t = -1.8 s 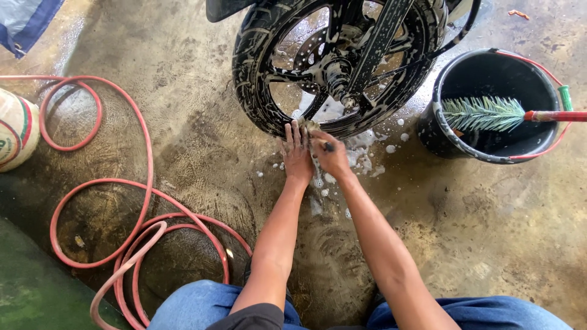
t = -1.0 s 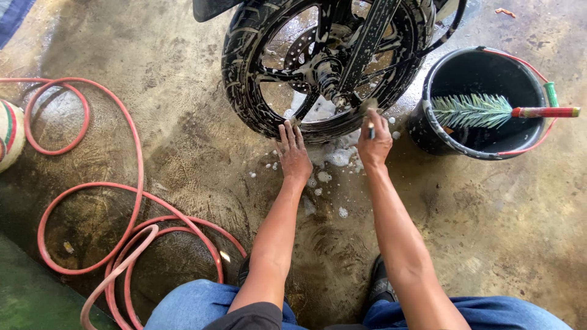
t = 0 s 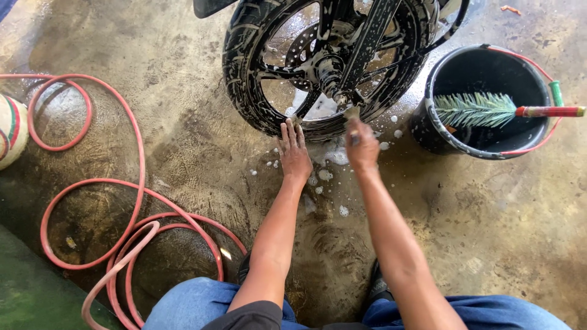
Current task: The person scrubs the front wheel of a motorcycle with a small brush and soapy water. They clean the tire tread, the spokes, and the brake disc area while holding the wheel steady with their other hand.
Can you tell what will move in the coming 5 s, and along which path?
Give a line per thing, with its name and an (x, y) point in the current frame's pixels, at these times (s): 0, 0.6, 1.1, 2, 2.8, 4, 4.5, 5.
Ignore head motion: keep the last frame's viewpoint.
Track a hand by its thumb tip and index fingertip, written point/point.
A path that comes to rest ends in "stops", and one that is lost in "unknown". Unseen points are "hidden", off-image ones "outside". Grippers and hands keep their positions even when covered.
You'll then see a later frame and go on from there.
small wooden-handled paintbrush: (353, 126) (346, 130) (312, 136) (295, 125) (303, 122) (301, 118) (297, 110) (298, 110)
left hand: (301, 155)/(297, 125) (301, 154)/(297, 125) (287, 150)/(287, 124) (274, 145)/(273, 120) (249, 130)/(269, 102) (255, 106)/(269, 90) stops
right hand: (349, 131)/(349, 117) (344, 134)/(340, 125) (307, 143)/(304, 130) (286, 124)/(285, 115) (295, 119)/(294, 113) (294, 115)/(292, 109) (292, 108)/(288, 103) (294, 110)/(290, 104)

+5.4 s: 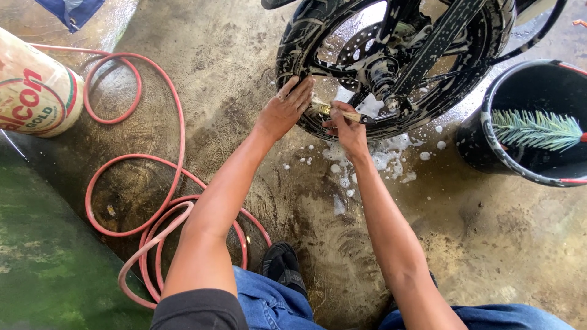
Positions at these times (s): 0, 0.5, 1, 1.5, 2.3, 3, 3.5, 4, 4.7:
small wooden-handled paintbrush: (339, 113) (342, 115) (342, 114) (341, 119) (345, 126) (345, 131) (344, 131) (344, 137) (365, 135)
left hand: (288, 107)/(310, 94) (293, 108)/(311, 94) (297, 110)/(310, 96) (294, 111)/(309, 98) (295, 113)/(309, 102) (298, 116)/(310, 104) (300, 121)/(314, 112) (306, 135)/(319, 122) (309, 141)/(327, 128)
right hand: (334, 110)/(332, 104) (336, 113)/(335, 105) (333, 111)/(330, 105) (336, 118)/(333, 113) (340, 127)/(337, 120) (341, 133)/(341, 124) (339, 132)/(340, 122) (337, 134)/(338, 125) (360, 136)/(359, 128)

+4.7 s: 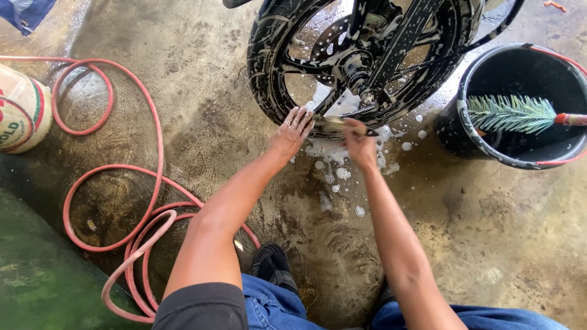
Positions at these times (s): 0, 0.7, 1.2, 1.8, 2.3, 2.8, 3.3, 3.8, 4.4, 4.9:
small wooden-handled paintbrush: (349, 126) (375, 122) (375, 124) (375, 126) (356, 131) (337, 132) (337, 132) (342, 130) (371, 121) (370, 117)
left hand: (293, 136)/(311, 122) (320, 147)/(325, 125) (313, 145)/(322, 124) (302, 143)/(315, 125) (304, 148)/(313, 125) stops
right hand: (343, 128)/(343, 120) (372, 123)/(372, 113) (372, 124)/(372, 115) (371, 129)/(372, 116) (350, 131)/(349, 121) (327, 133)/(324, 123) (330, 133)/(328, 122) (337, 134)/(332, 121) (370, 121)/(370, 111) (364, 116)/(362, 107)

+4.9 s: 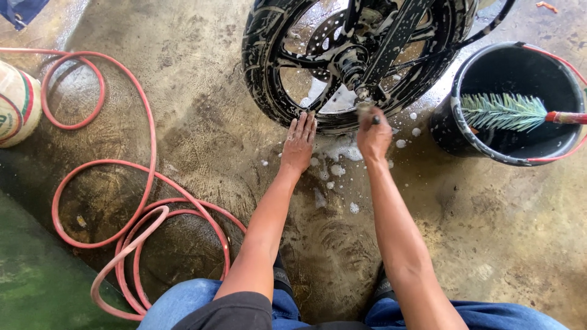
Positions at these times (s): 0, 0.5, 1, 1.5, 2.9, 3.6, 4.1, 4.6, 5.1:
small wooden-handled paintbrush: (370, 115) (343, 123) (343, 129) (351, 121) (339, 123) (352, 120) (353, 123) (341, 127) (346, 128)
right hand: (364, 113)/(362, 104) (337, 131)/(333, 119) (336, 130)/(336, 122) (343, 121)/(347, 111) (336, 128)/(336, 115) (350, 121)/(348, 113) (349, 126)/(346, 115) (335, 129)/(334, 121) (338, 129)/(337, 121)

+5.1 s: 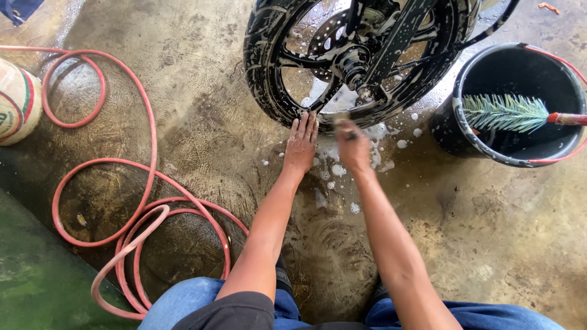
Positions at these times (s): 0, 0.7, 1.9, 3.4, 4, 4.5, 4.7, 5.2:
small wooden-handled paintbrush: (346, 128) (340, 129) (330, 125) (377, 121) (362, 123) (375, 121) (346, 129) (368, 124)
right hand: (338, 130)/(337, 121) (333, 132)/(332, 120) (324, 128)/(325, 118) (375, 123)/(375, 107) (357, 127)/(354, 114) (377, 124)/(375, 110) (339, 132)/(335, 122) (368, 124)/(365, 106)

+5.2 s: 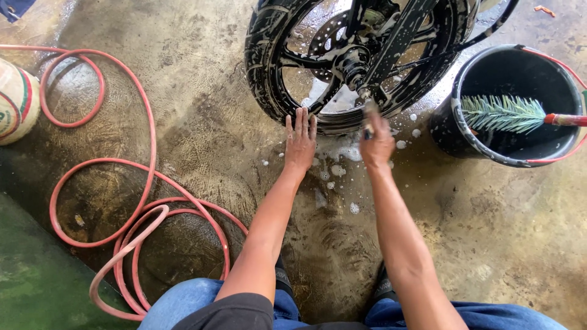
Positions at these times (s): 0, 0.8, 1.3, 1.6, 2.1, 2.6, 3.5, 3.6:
small wooden-handled paintbrush: (369, 122) (337, 129) (341, 128) (369, 123) (358, 124) (344, 124) (345, 122) (334, 123)
right hand: (369, 123)/(366, 104) (329, 133)/(328, 120) (334, 129)/(332, 120) (367, 123)/(366, 113) (354, 122)/(354, 113) (332, 122)/(329, 113) (335, 122)/(332, 113) (327, 122)/(326, 112)

